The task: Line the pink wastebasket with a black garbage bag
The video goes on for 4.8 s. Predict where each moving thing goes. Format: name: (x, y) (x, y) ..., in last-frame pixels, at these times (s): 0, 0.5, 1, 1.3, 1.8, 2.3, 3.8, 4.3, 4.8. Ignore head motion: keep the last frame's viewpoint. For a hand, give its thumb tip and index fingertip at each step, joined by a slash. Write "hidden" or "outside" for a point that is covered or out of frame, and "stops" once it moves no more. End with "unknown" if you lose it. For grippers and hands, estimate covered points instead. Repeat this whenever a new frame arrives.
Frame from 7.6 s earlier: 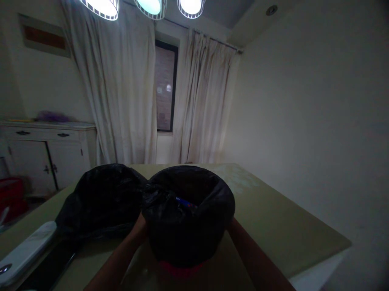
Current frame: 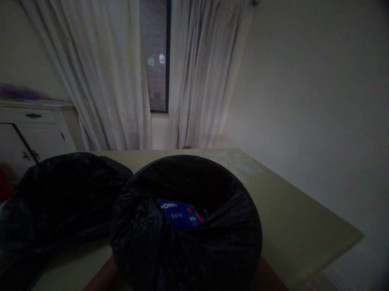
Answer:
black garbage bag with trash: hidden hidden (184, 227) (177, 223) (185, 214) (181, 210) hidden (210, 221) (221, 219)

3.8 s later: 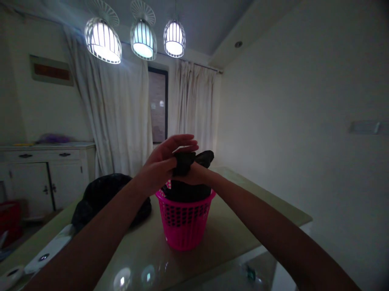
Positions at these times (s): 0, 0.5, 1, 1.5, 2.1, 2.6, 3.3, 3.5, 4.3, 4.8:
left hand: (179, 156)/(183, 136) (162, 147)/(164, 158) (173, 157)/(163, 166) (167, 158)/(163, 161) (167, 155)/(168, 161) (192, 169)/(187, 163) (183, 159)/(183, 169) (185, 162)/(184, 166) (182, 165)/(185, 168) (180, 165)/(185, 166)
right hand: (168, 177)/(167, 163) (195, 180)/(199, 174) (228, 154)/(224, 156) (215, 151)/(208, 159) (219, 171)/(211, 155) (174, 173)/(177, 171) (182, 163)/(182, 169) (183, 167)/(187, 163) (189, 179)/(182, 177) (182, 182)/(178, 174)

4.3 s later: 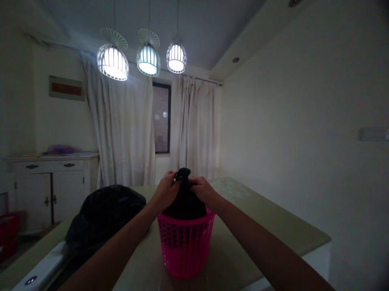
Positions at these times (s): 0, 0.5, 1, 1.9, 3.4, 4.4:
black garbage bag with trash: (185, 202) (184, 203) (185, 205) (182, 204) (169, 204) (214, 185)
pink plastic wastebasket: (185, 238) (185, 238) (185, 238) (185, 238) (176, 225) (179, 220)
left hand: (182, 177)/(185, 180) (180, 177)/(185, 178) (182, 180)/(186, 183) (180, 180)/(183, 183) (148, 212)/(162, 207) (153, 214)/(167, 214)
right hand: (189, 192)/(182, 190) (181, 195)/(178, 187) (180, 195)/(184, 194) (182, 193)/(184, 184) (178, 205)/(175, 201) (221, 175)/(222, 173)

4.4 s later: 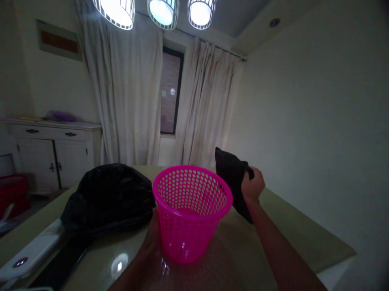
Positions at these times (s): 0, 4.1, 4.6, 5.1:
black garbage bag with trash: (234, 179) (237, 210) stops
empty black garbage bag: (109, 199) (105, 198) (112, 168) (187, 139)
pink plastic wastebasket: (190, 213) hidden hidden (204, 234)
left hand: (161, 204)/(176, 205) (145, 218)/(145, 213) (97, 148)/(121, 144) (194, 123)/(202, 137)

